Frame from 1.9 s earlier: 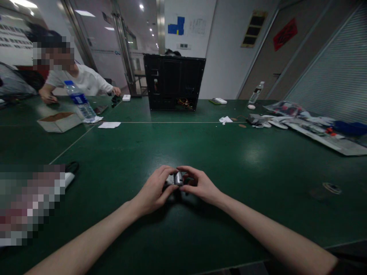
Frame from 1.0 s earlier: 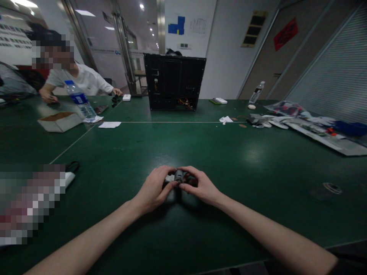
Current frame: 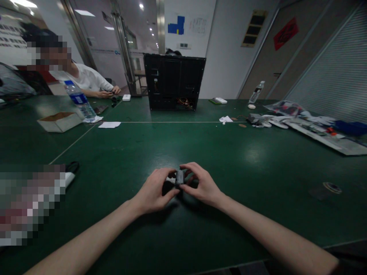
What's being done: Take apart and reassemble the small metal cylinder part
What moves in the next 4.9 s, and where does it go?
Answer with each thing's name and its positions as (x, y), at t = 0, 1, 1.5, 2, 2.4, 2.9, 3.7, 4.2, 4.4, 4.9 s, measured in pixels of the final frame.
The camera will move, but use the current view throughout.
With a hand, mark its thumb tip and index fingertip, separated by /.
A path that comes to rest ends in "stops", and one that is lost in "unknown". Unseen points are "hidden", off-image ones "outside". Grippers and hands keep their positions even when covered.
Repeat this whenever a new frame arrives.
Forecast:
small silver metal cylinder: (179, 177) (178, 183) (177, 185) (176, 183) (176, 183) (177, 183) (286, 162) (292, 163) stops
left hand: (177, 190)/(178, 175) (175, 189)/(178, 182) (178, 191)/(177, 184) (177, 190)/(176, 182) (177, 191)/(176, 181) (180, 191)/(175, 179) (178, 191)/(174, 176) (178, 192)/(175, 176) (178, 192)/(175, 177) (180, 192)/(177, 178)
right hand: (182, 187)/(179, 168) (181, 191)/(175, 181) (183, 183)/(179, 182) (184, 185)/(180, 184) (184, 189)/(178, 179) (178, 190)/(174, 178) (280, 163)/(285, 163) (284, 164)/(294, 161) (278, 161)/(297, 154) (190, 190)/(181, 180)

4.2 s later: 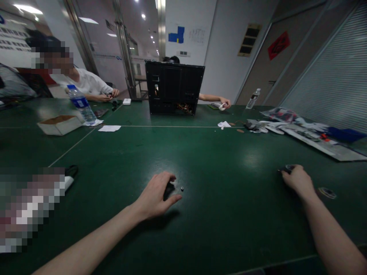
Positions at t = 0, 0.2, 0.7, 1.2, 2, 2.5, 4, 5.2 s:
tiny metal ring from the small cylinder: (182, 188) (182, 188) (182, 189) (183, 191) (186, 180) (186, 180) hidden (290, 166)
right hand: (282, 170)/(291, 166) (276, 166)/(293, 160) (192, 194)/(183, 184) (186, 193)/(183, 193) (190, 177)/(188, 178) (190, 179)/(189, 180) unknown

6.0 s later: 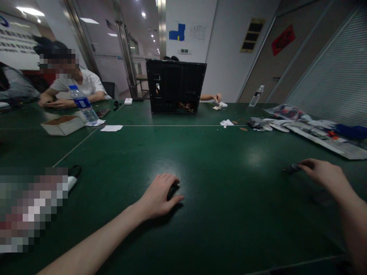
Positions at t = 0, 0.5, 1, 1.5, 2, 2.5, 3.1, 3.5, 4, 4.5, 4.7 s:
larger silver metal cylinder: (322, 197) (246, 184) (210, 178) (187, 193) (186, 194) (185, 194) (183, 194) (182, 192) stops
left hand: (183, 197)/(181, 185) (183, 198)/(181, 186) (183, 195)/(181, 186) (186, 197)/(183, 188) (187, 202)/(185, 189) (187, 202)/(185, 189) (188, 204)/(184, 191) (186, 200)/(184, 191) (185, 198)/(185, 189) (181, 190)/(182, 189) (180, 185)/(181, 190)

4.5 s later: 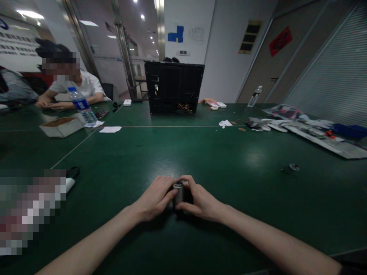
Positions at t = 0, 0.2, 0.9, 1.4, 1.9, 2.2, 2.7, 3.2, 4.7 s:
left hand: (177, 191)/(179, 190) (176, 186)/(178, 191) (175, 185)/(176, 189) (176, 188)/(177, 192) (179, 194)/(174, 196) (179, 192)/(177, 192) (177, 186)/(175, 196) stops

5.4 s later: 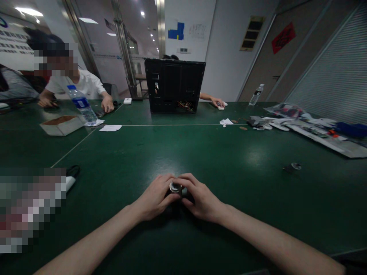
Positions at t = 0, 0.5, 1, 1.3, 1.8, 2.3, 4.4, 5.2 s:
larger silver metal cylinder: (175, 189) (177, 187) (179, 188) (179, 191) (177, 186) (176, 185) (335, 194) (335, 194)
tiny metal ring from the larger cylinder: hidden hidden (179, 186) (179, 188) (186, 180) (185, 184) (183, 188) (182, 187)
left hand: (179, 194)/(182, 191) (178, 192)/(181, 184) (181, 197)/(182, 188) (183, 202)/(183, 192) (180, 196)/(180, 185) (179, 194)/(178, 185) (182, 206)/(177, 184) (182, 206)/(179, 185)
right hand: (185, 200)/(173, 182) (185, 197)/(173, 181) (183, 191)/(175, 183) (183, 188)/(178, 188) (187, 181)/(185, 180) (187, 188)/(184, 184) (311, 178)/(348, 171) (183, 190)/(182, 190)

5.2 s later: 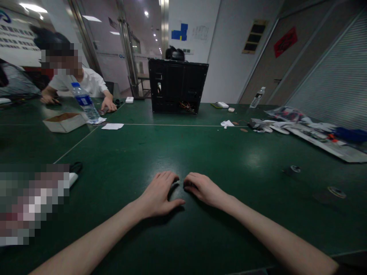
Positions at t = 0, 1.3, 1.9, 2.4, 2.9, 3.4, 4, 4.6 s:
tiny metal ring from the larger cylinder: (185, 185) (187, 177) stops
right hand: (186, 188)/(185, 188) (190, 172)/(189, 173) (188, 181)/(185, 177) (188, 182)/(186, 178) (188, 180)/(186, 177) (188, 174)/(186, 179) (188, 176)/(186, 175) (186, 181)/(187, 178)

